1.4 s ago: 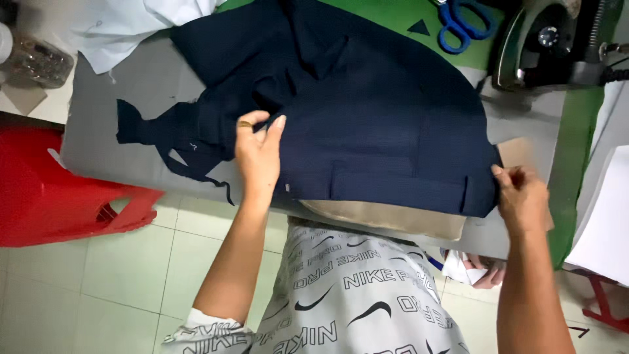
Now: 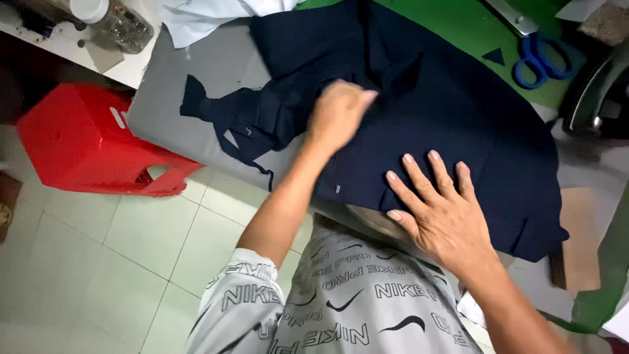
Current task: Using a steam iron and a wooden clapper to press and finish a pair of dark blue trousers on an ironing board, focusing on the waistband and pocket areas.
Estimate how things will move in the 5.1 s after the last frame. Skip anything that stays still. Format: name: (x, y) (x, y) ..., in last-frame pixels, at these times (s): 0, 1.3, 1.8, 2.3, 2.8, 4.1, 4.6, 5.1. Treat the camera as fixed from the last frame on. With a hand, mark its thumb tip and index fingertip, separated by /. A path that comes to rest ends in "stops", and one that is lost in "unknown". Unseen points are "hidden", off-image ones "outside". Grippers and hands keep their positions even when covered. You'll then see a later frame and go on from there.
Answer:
dark blue trousers: (413, 133) (382, 111) stops
steam iron: (602, 93) (602, 93) (602, 93) (602, 93) (602, 93) (547, 206) (437, 197) (370, 185)
dark fabric strip (press cloth): (226, 116) (474, 305) (489, 252) (441, 307) (434, 211) (410, 195) (356, 177) (337, 193)
left hand: (363, 102)/(361, 104) (388, 313)/(382, 278) (395, 225)/(394, 200) (411, 322)/(418, 311) (310, 151)/(297, 152) (388, 189)/(386, 156) (301, 152)/(301, 148) (314, 148)/(315, 144)
right hand: (390, 214)/(388, 173) (571, 337)/(560, 312) (597, 312)/(615, 313) outside/(453, 312) (560, 233)/(577, 248) (588, 208)/(623, 193) (416, 198)/(471, 181) (321, 184)/(369, 173)

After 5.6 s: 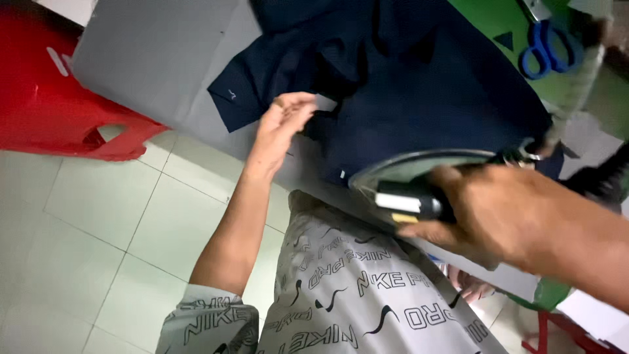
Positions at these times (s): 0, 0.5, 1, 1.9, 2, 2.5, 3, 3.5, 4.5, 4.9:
dark blue trousers: (403, 88) (403, 88) (403, 88) (403, 88) (403, 88) (403, 88) (403, 88) (403, 88) (403, 88) (425, 105)
steam iron: (432, 197) (446, 197) (376, 151) (515, 241) (521, 244) (512, 221) (366, 179) (541, 224) (602, 87) outside
dark fabric strip (press cloth): (354, 152) (358, 154) (317, 151) (405, 202) (397, 191) (371, 161) (308, 134) (410, 172) (396, 7) outside
left hand: (307, 109)/(313, 99) (320, 130)/(314, 128) (288, 93)/(295, 117) (316, 244)/(299, 223) (307, 208)/(290, 191) (277, 119)/(281, 111) (289, 113)/(287, 118) (336, 125)/(340, 108) unknown
right hand: (409, 229)/(444, 195) (425, 223)/(467, 189) (322, 140)/(383, 135) (514, 249)/(558, 241) (519, 251)/(565, 248) (506, 233)/(554, 221) (338, 190)/(385, 169) (538, 232)/(576, 222) outside (571, 222)/(602, 177)

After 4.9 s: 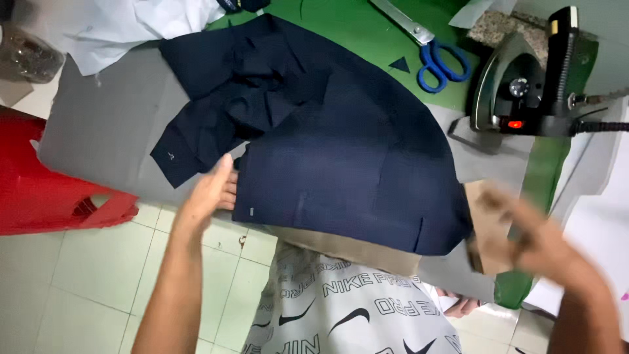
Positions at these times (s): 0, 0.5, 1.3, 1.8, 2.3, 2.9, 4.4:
dark blue trousers: (329, 138) (316, 167) (317, 167) (338, 167) (324, 175) (336, 184) (323, 171)
left hand: (233, 152)/(242, 177) (224, 172)/(196, 197) (225, 183)/(226, 180) (333, 190)/(325, 142) (371, 179)/(372, 151) (433, 129)/(403, 126) (427, 145)/(400, 137)
right hand: (489, 219)/(502, 172) (448, 278)/(472, 238) (454, 275)/(457, 229) (462, 130)/(453, 148) (439, 202)/(456, 180) (399, 235)/(427, 212) (351, 217)/(366, 186)

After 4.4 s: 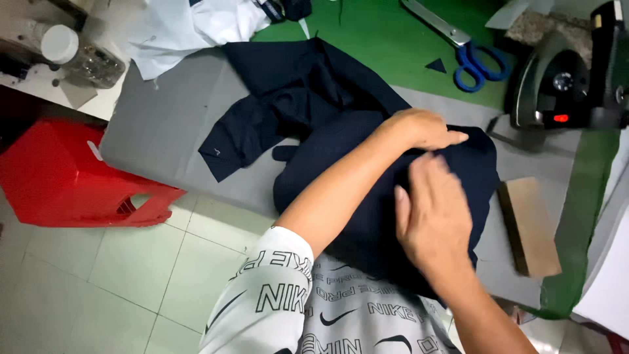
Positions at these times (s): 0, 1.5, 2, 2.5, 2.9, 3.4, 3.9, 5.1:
steam iron: (565, 84) (565, 84) (565, 84) (565, 84) (569, 80) (601, 121) hidden (497, 180)
dark fabric strip (press cloth): hidden (377, 290) (426, 174) (429, 196) (425, 178) stops
left hand: (465, 134)/(435, 130) (338, 247)/(340, 229) (443, 49)/(443, 37) (439, 225)/(461, 171) (454, 256)/(449, 209) (468, 261)/(455, 210) (423, 274)/(436, 259) (386, 157)/(378, 114)
right hand: (391, 198)/(407, 167) (462, 351)/outside (439, 258)/(439, 274) (415, 290)/(428, 302) (577, 52)/(606, 48) (584, 80)/(601, 85) unknown

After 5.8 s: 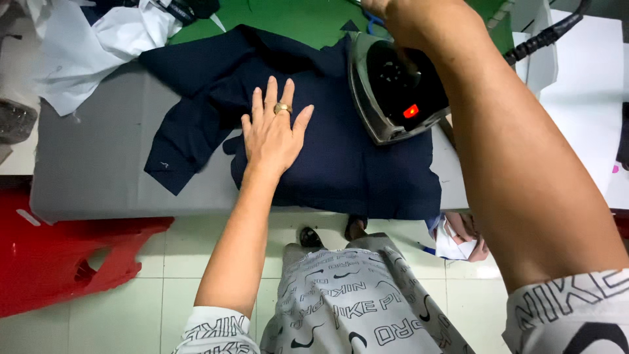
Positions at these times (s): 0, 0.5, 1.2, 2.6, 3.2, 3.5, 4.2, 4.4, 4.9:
steam iron: (398, 84) (407, 166) (415, 102) (395, 93) (405, 160) (391, 140) (409, 66) (404, 54) (431, 33)
dark fabric strip (press cloth): (393, 157) (393, 157) (393, 157) (393, 157) (393, 157) (393, 157) (393, 157) (384, 137) (390, 109)
left hand: (310, 110)/(290, 82) (307, 111)/(288, 83) (307, 112)/(287, 84) (265, 149)/(231, 112) (280, 133)/(276, 104) (280, 127)/(277, 102) (371, 220)/(362, 203) (386, 218)/(373, 206) (417, 150)/(404, 153)
right hand: (430, 65)/(379, 16) (380, 108)/(423, 130) (405, 22)/(438, 62) (393, 92)/(394, 81) (432, 172)/(410, 169) (408, 134)/(416, 128) (393, 45)/(398, 33) (390, 34)/(396, 25) (410, 15)/(425, 7)

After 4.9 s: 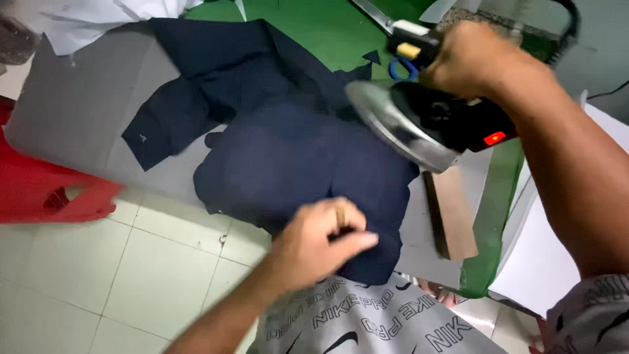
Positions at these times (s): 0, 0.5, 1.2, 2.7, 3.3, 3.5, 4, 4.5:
steam iron: (432, 113) (482, 89) (471, 86) stops
wooden clapper block: (450, 213) (450, 213) (445, 206) (410, 127) (354, 148) (313, 208) (368, 136) (434, 218)
dark fabric strip (press cloth): (364, 177) (332, 39) (317, 45) stops
left hand: (371, 234)/(358, 232) (336, 15)/outside (303, 151)/(303, 110) (310, 168)/(306, 123) (294, 141)/(298, 110) (285, 133)/(292, 104) (277, 127)/(278, 98) (268, 114)/(257, 105)
right hand: (424, 80)/(444, 75) (503, 40)/(508, 60) (442, 188)/(461, 172) (394, 106)/(418, 89) (343, 149)/(357, 110) (302, 225)/(293, 188) (344, 145)/(372, 116) (423, 209)/(446, 192)

